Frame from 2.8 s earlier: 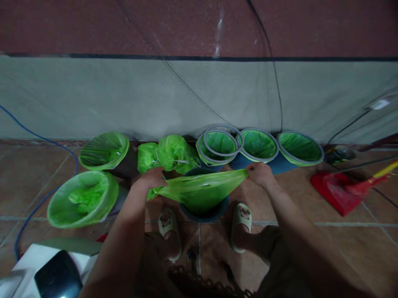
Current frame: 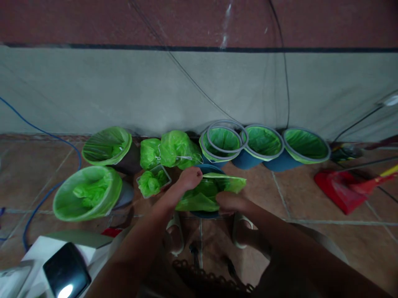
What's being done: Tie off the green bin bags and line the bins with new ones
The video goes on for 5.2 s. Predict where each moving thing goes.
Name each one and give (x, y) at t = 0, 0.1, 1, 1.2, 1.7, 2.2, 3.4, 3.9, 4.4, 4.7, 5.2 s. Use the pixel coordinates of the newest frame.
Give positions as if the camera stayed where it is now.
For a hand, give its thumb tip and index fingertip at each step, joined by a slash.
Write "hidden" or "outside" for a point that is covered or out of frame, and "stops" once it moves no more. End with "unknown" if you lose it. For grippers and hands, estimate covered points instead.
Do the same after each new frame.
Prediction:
green drawstring bin bag: (205, 193) (205, 192) (210, 192) (207, 194) (211, 195) (210, 193) (206, 192) (207, 192) (212, 191) stops
left hand: (200, 176)/(202, 178) (200, 175)/(202, 177) (221, 162)/(221, 158) (222, 159)/(223, 156) (226, 173)/(226, 180) (217, 171)/(216, 175) (216, 167)/(216, 172) (220, 176)/(222, 178) (213, 168)/(220, 169) (218, 168)/(219, 168) (221, 171)/(219, 171)

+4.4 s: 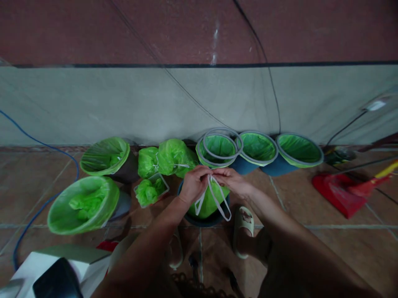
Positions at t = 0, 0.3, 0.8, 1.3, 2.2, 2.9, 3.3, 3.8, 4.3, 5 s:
green drawstring bin bag: (208, 199) (209, 198) (207, 199) (207, 198) (208, 199) (209, 207) (208, 206) (208, 203) stops
left hand: (208, 175)/(215, 176) (213, 175)/(213, 175) (215, 179)/(214, 179) (213, 177)/(213, 178) (215, 172)/(212, 175) (211, 195)/(211, 197) (215, 191)/(214, 196) (217, 183)/(214, 190) (212, 178)/(214, 179) (215, 175)/(213, 179)
right hand: (210, 178)/(208, 179) (212, 178)/(212, 180) (226, 173)/(225, 174) (216, 176)/(212, 178) (222, 181)/(221, 185) (214, 183)/(207, 186) (217, 179)/(209, 182) (218, 174)/(215, 164) (213, 176)/(214, 180) (210, 181)/(210, 177)

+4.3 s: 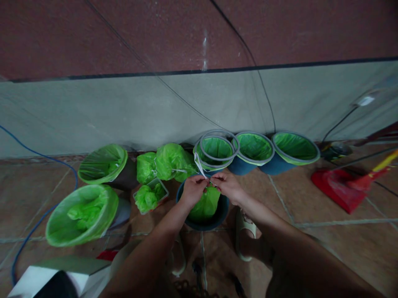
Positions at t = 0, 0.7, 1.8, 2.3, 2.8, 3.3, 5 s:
green drawstring bin bag: (205, 204) (205, 204) (204, 204) (203, 204) (203, 204) (205, 204) (177, 189)
left hand: (209, 181)/(211, 182) (211, 178)/(210, 182) (206, 176)/(206, 178) (204, 185)/(206, 178) (210, 186)/(209, 184) (209, 184)/(207, 187) (178, 163)/(172, 155)
right hand: (210, 179)/(212, 183) (207, 184)/(207, 180) (209, 181)/(204, 182) (208, 183)/(210, 186) (211, 184)/(213, 185) (210, 183)/(210, 181) (179, 160)/(180, 160)

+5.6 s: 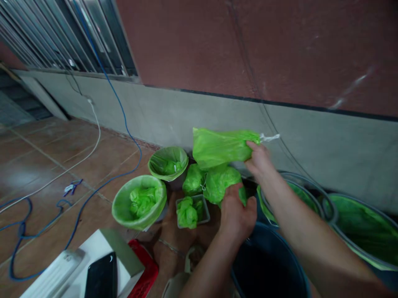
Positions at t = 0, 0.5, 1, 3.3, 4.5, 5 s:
green drawstring bin bag: (187, 213) (187, 213) (187, 213) (289, 221) (255, 238) (262, 252)
left hand: (253, 197)/(243, 184) (270, 205)/(270, 202) (274, 208)/(273, 204) (285, 228)/(281, 221) (253, 195)/(245, 185) (304, 231)/(307, 219)

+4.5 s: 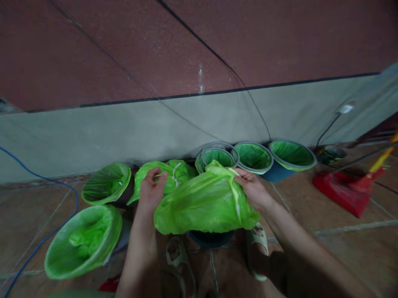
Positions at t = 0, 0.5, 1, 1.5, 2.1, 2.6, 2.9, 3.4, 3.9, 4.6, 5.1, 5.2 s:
green drawstring bin bag: (205, 203) (214, 208) (213, 215) (217, 202) (218, 199) (218, 201) stops
left hand: (165, 174)/(162, 170) (199, 179)/(200, 171) (207, 180)/(209, 175) (212, 186)/(212, 178) (208, 186)/(209, 176) (215, 195)/(217, 176) (212, 195)/(215, 176) (211, 196)/(217, 179) (211, 197)/(220, 182) (209, 191)/(213, 182) stops
right hand: (230, 176)/(226, 176) (230, 180)/(226, 174) (221, 183)/(217, 182) (223, 185)/(220, 175) (229, 176)/(227, 177) (222, 182)/(221, 185) (222, 180)/(222, 180) (224, 179)/(225, 177) (223, 182)/(224, 180) (226, 181)/(228, 183) unknown

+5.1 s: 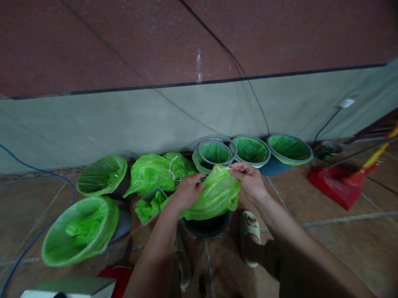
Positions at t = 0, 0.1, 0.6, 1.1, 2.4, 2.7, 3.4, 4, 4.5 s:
green drawstring bin bag: (214, 195) (214, 195) (219, 191) (221, 183) (208, 182) (209, 184) (214, 177) (210, 182) (202, 181)
left hand: (203, 185)/(208, 177) (203, 184)/(207, 177) (208, 201)/(209, 186) (185, 183)/(185, 177) (173, 172)/(171, 172) (161, 168)/(159, 165) (163, 162)/(162, 161) (208, 173)/(207, 174) (159, 160)/(160, 164)

